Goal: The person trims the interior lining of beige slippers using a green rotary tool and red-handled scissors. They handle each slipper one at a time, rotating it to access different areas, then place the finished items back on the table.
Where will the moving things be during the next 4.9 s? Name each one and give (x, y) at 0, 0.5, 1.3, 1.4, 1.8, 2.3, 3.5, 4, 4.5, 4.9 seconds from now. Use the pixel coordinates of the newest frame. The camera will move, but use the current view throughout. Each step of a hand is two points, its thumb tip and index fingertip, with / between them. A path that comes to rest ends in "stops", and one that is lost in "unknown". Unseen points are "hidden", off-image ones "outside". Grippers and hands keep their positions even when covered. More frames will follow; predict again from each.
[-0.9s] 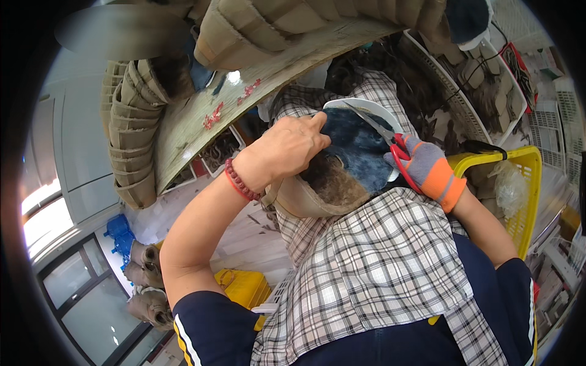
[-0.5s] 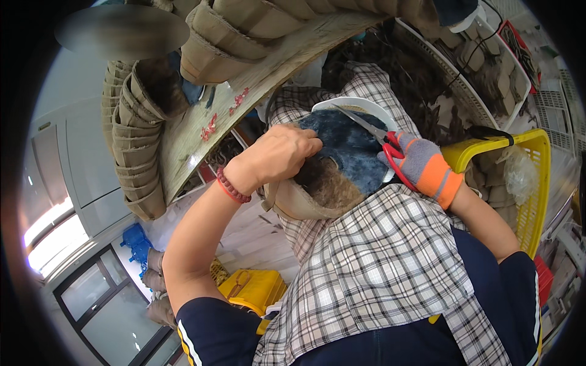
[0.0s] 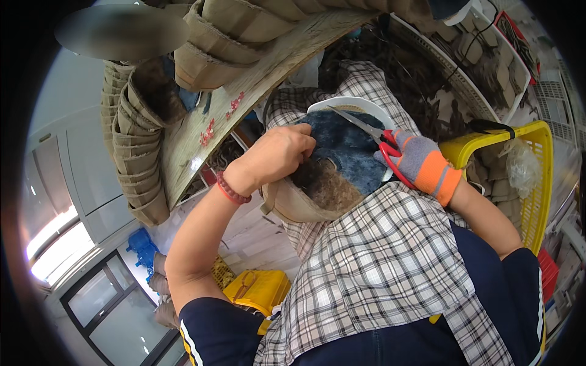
red-handled scissors: (381, 137) (380, 138) (344, 147) (346, 149) (360, 151) (369, 150) (400, 61) (477, 109) (508, 139) (515, 146)
beige fur-lined slipper: (326, 165) (329, 162) (316, 169) (314, 171) (313, 175) (310, 180) (346, 165) (450, 154) (414, 168) (416, 172)
left hand: (298, 158)/(303, 154) (314, 152)/(316, 145) (292, 221)/(284, 213) (287, 223)/(280, 215) (283, 228)/(278, 214) (295, 219)/(290, 203) (284, 182)/(283, 158) (403, 131)/(413, 121) (420, 137)/(420, 134) (430, 137)/(428, 136)
right hand: (384, 154)/(393, 140) (382, 153)/(392, 139) (358, 162)/(367, 147) (361, 162)/(374, 148) (375, 165)/(390, 150) (378, 175)/(390, 149) (397, 104)/(356, 89) (435, 143)/(440, 94) (498, 127)/(490, 126) (535, 163)/(540, 128)

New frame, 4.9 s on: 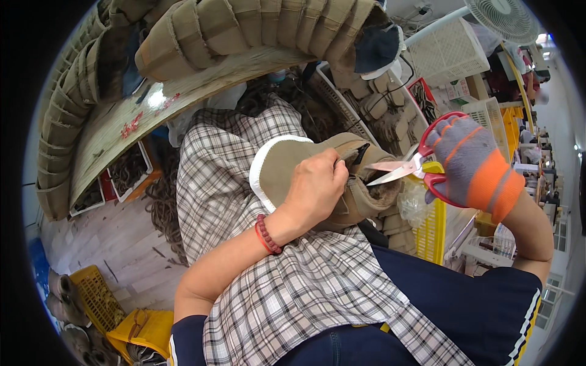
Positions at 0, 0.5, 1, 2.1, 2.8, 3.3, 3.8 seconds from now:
red-handled scissors: (415, 166) (405, 165) (432, 154) (372, 46) (390, 108) (377, 103) (312, 127)
beige fur-lined slipper: (331, 181) (328, 180) (387, 148) (378, 39) (389, 45) stops
left hand: (339, 161)/(337, 162) (342, 164)/(338, 164) (329, 139)/(340, 139) (268, 9)/outside unknown
right hand: (433, 176)/(438, 149) (430, 167)/(437, 154) (434, 163)/(405, 157) (349, 37)/(356, 29) (387, 105)/(377, 102) (367, 105)/(362, 101) (299, 130)/(296, 132)

